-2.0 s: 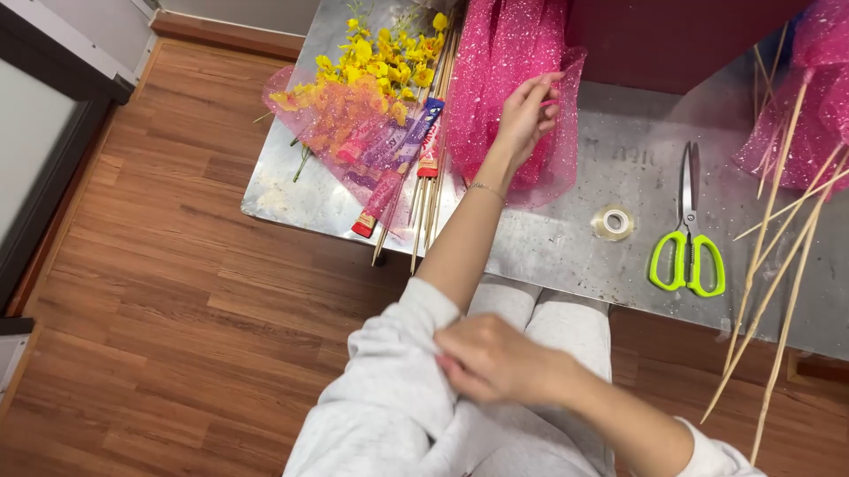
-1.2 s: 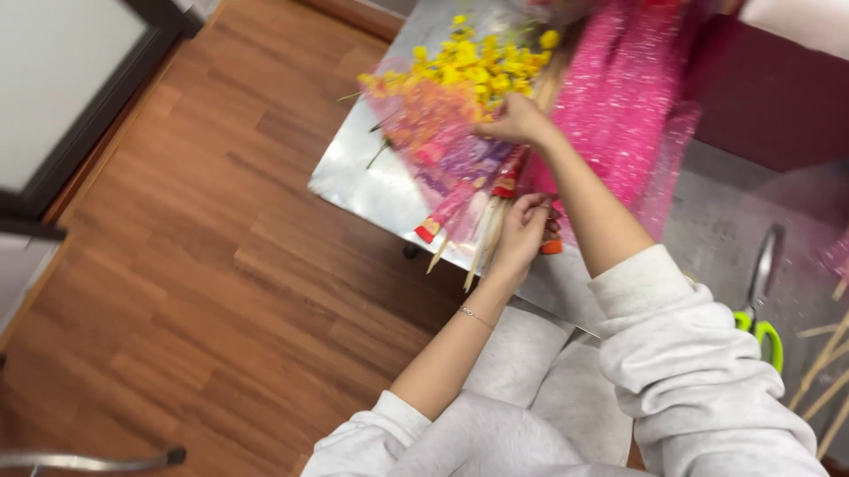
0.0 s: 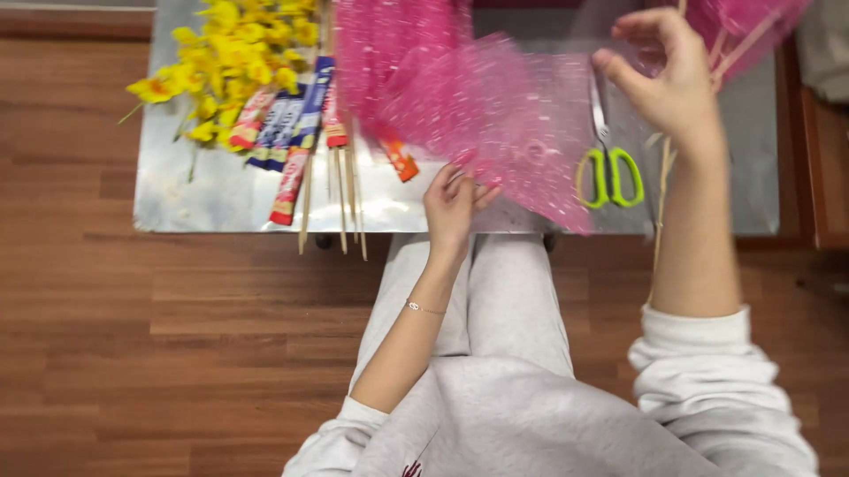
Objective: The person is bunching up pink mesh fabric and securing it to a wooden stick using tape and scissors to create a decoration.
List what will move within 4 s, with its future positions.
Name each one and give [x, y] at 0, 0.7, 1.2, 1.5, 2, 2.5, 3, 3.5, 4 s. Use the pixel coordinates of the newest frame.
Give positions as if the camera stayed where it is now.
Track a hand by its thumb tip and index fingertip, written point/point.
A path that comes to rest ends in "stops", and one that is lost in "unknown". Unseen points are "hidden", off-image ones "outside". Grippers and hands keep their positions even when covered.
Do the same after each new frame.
small piece of glittery pink mesh: [497, 126] [512, 166] [521, 154] [519, 172] [539, 173] [519, 171] [514, 182] [513, 191] [528, 200]
roll of clear tape: hidden [574, 139] [558, 155] stops
left hand: [469, 176]/[468, 162] [473, 211]/[462, 199] [475, 206]/[465, 197] [489, 224]/[478, 220] [497, 219]/[487, 213] [512, 219]/[495, 209] [496, 232]/[486, 228] [481, 229]/[484, 225] [487, 242]/[481, 244]
right hand: [599, 62]/[622, 28] [565, 162]/[582, 123] [607, 245]/[568, 242] [530, 207]/[542, 195] [530, 213]/[549, 207] [522, 215]/[533, 215] [533, 225]/[541, 219] [602, 148]/[581, 137] [561, 172]/[545, 142]

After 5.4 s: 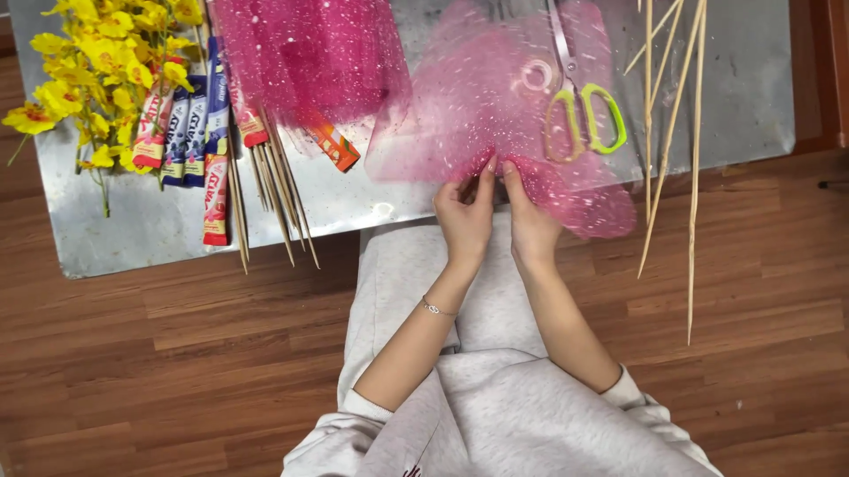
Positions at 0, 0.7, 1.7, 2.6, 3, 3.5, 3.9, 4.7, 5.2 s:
small piece of glittery pink mesh: [504, 117] [514, 123] [502, 123] [530, 135] [528, 137] [516, 146] [516, 141] [532, 129] [544, 111]
left hand: [500, 163]/[492, 154] [505, 169]/[491, 159] [503, 164]/[484, 160] [518, 178]/[486, 162] [503, 179]/[489, 165] [497, 186]/[486, 173] [500, 180]/[497, 170] [504, 158]/[490, 111] [506, 153]/[500, 144]
right hand: [507, 168]/[522, 161] [514, 167]/[529, 156] [499, 156]/[521, 151] [512, 171]/[529, 155] [518, 161]/[532, 154] [521, 158]/[518, 174] [524, 167]/[525, 170] [502, 169]/[536, 142] [518, 134]/[550, 118]

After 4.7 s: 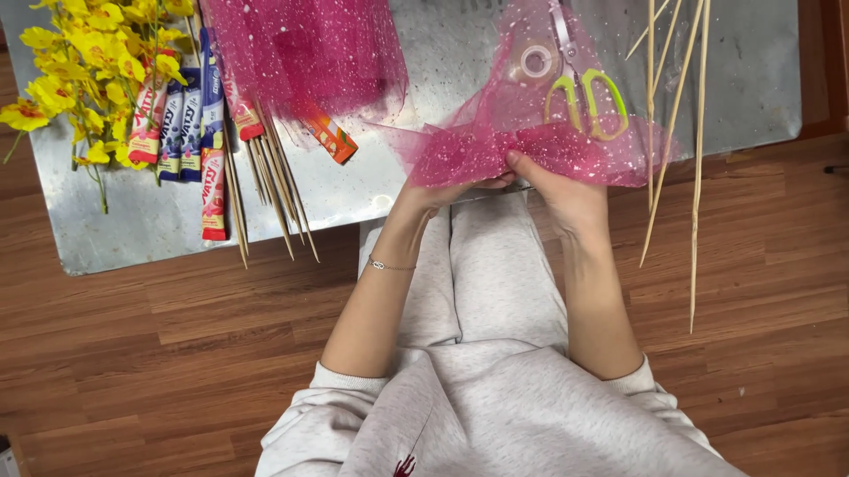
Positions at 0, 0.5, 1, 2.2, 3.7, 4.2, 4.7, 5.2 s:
small piece of glittery pink mesh: [528, 122] [539, 103] [529, 111] [523, 119] [521, 116] [524, 120] [504, 123] [499, 129]
left hand: [500, 152]/[486, 104] [501, 147]/[496, 138] [496, 151]/[485, 145] [499, 155]/[487, 156] [495, 153]/[498, 154] [502, 152]/[496, 148] [473, 162]/[478, 152] [469, 167]/[474, 161]
right hand: [498, 164]/[532, 136] [513, 128]/[546, 111] [490, 147]/[525, 136] [494, 161]/[523, 129] [516, 140]/[526, 138] [508, 157]/[514, 147] [661, 134]/[609, 62] [538, 74]/[521, 70]

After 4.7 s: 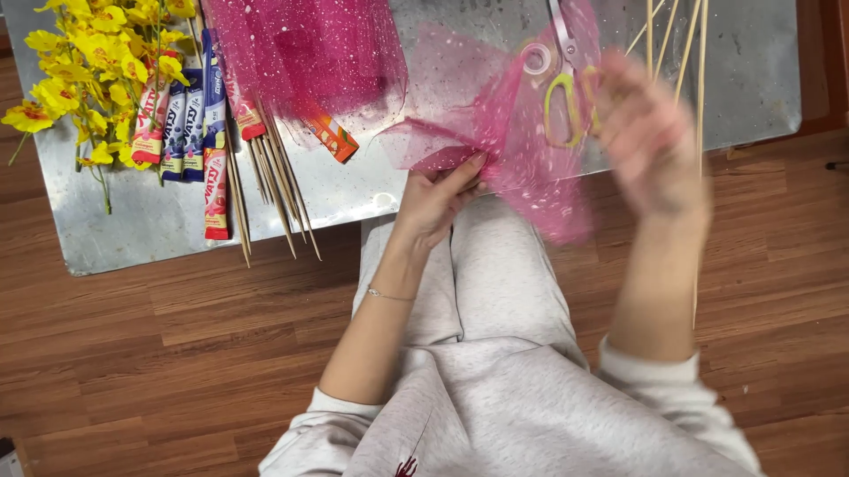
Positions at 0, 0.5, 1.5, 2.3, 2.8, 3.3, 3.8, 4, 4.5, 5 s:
small piece of glittery pink mesh: [507, 126] [502, 132] [510, 140] [502, 130] [488, 94] [504, 91] [499, 98] [499, 96] [511, 97] [513, 99]
left hand: [476, 165]/[480, 155] [472, 170]/[477, 164] [471, 173]/[479, 166] [465, 162]/[474, 158] [465, 142]/[466, 144] [491, 133]/[484, 127] [498, 135]/[487, 121] [496, 139]/[491, 133] [496, 141]/[494, 144] [501, 141]/[488, 134]
right hand: [665, 138]/[612, 66] [540, 77]/[523, 73] [543, 54]/[528, 24] [559, 66]/[543, 49] [765, 20]/outside [498, 151]/[521, 138] [500, 142]/[523, 125] [491, 145]/[513, 125] [492, 141]/[532, 111] [497, 145]/[519, 126]

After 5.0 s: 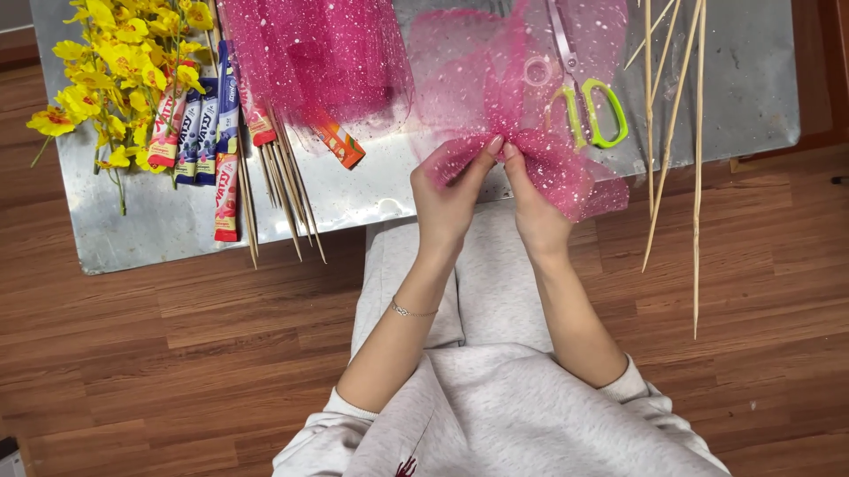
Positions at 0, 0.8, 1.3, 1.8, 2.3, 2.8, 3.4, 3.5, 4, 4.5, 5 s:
small piece of glittery pink mesh: [515, 106] [522, 109] [512, 123] [509, 124] [504, 120] [506, 125] [506, 123] [512, 127] [517, 162] [526, 163] [528, 172]
left hand: [504, 146]/[491, 139] [503, 154]/[502, 144] [493, 160]/[494, 153] [505, 161]/[502, 152] [506, 155]/[502, 156] [511, 161]/[505, 156] [493, 172]/[498, 160] [491, 172]/[501, 166] [493, 192]/[502, 179] [489, 203]/[501, 183] [486, 203]/[502, 189]
right hand: [499, 150]/[521, 132] [511, 148]/[546, 110] [495, 179]/[523, 146] [510, 164]/[533, 143] [513, 156]/[524, 146] [515, 157]/[529, 150] [559, 95]/[560, 26] [549, 104]/[521, 48] [541, 96]/[502, 86] [554, 104]/[516, 92] [551, 112]/[523, 104]

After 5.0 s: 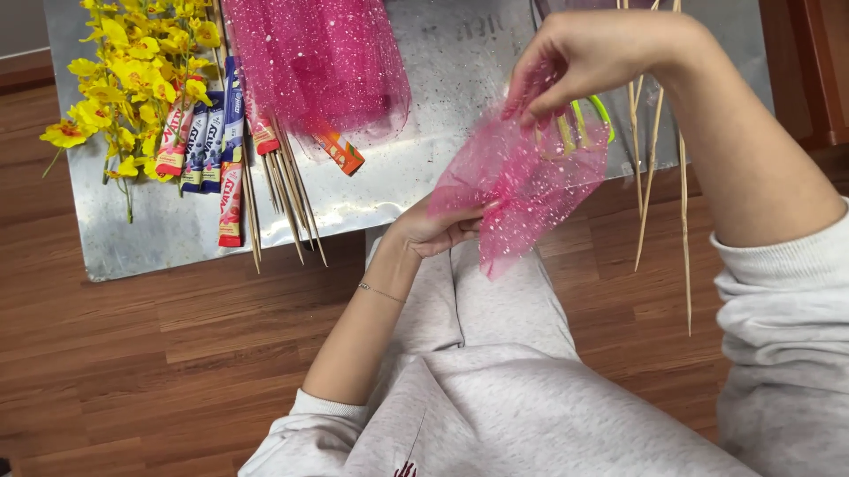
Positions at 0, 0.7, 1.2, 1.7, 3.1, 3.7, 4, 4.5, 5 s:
small piece of glittery pink mesh: [520, 179] [512, 166] [491, 118] [499, 107] [501, 94] [522, 106] [519, 108] [522, 99] [514, 104]
left hand: [482, 210]/[496, 197] [474, 197]/[488, 188] [475, 167]/[483, 158] [492, 162]/[494, 151] [503, 137]/[509, 133] [494, 161]/[497, 145] [498, 166]/[504, 152] [493, 150]/[486, 141] [495, 154]/[484, 148]
right hand: [539, 123]/[514, 116] [549, 98]/[560, 92] [552, 91]/outside [509, 162]/[527, 151] [503, 167]/[538, 158] [494, 160]/[526, 133] [508, 154]/[532, 136] [502, 140]/[524, 125] [501, 150]/[513, 141]

